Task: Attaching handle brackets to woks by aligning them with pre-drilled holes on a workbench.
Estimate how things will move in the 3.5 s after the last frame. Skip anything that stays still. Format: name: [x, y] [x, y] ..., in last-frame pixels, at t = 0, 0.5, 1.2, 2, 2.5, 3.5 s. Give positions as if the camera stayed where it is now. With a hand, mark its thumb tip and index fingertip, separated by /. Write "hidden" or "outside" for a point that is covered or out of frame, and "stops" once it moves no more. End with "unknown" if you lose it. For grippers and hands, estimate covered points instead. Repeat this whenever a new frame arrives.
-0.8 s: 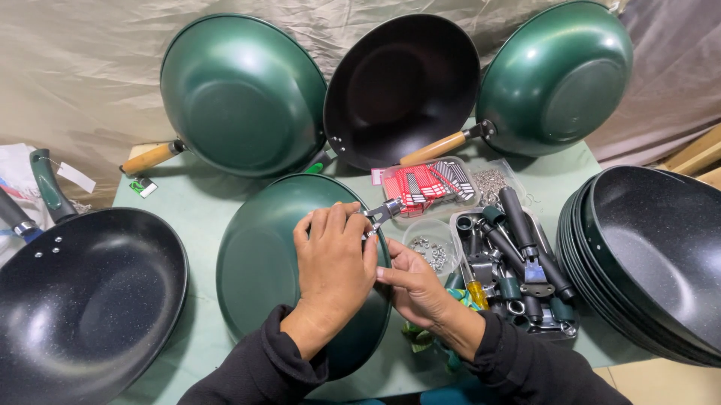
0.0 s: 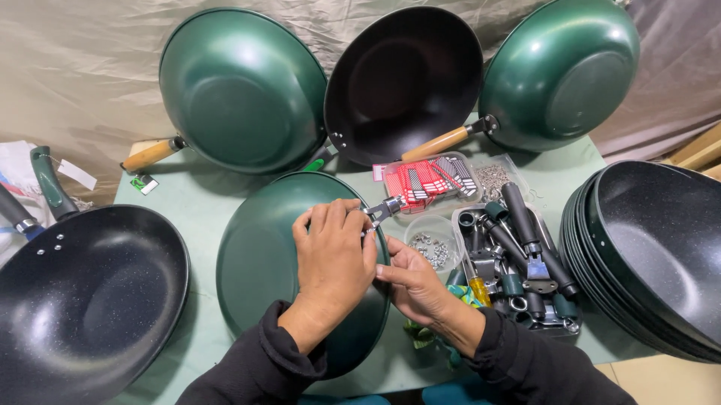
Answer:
green wok without handle: [295, 273] [295, 274] [295, 274] [291, 274] [286, 266] [324, 309]
metal handle bracket: [382, 211] [380, 212] [380, 213] [374, 212] [365, 207] [390, 239]
left hand: [369, 234]/[364, 234] [369, 234]/[367, 234] [371, 236]/[364, 234] [364, 235]/[362, 234] [350, 232]/[355, 232] [315, 276]/[307, 275]
right hand: [368, 265]/[363, 237] [367, 266]/[360, 237] [368, 266]/[361, 239] [366, 266]/[358, 236] [367, 267]/[355, 242] [398, 253]/[387, 236]

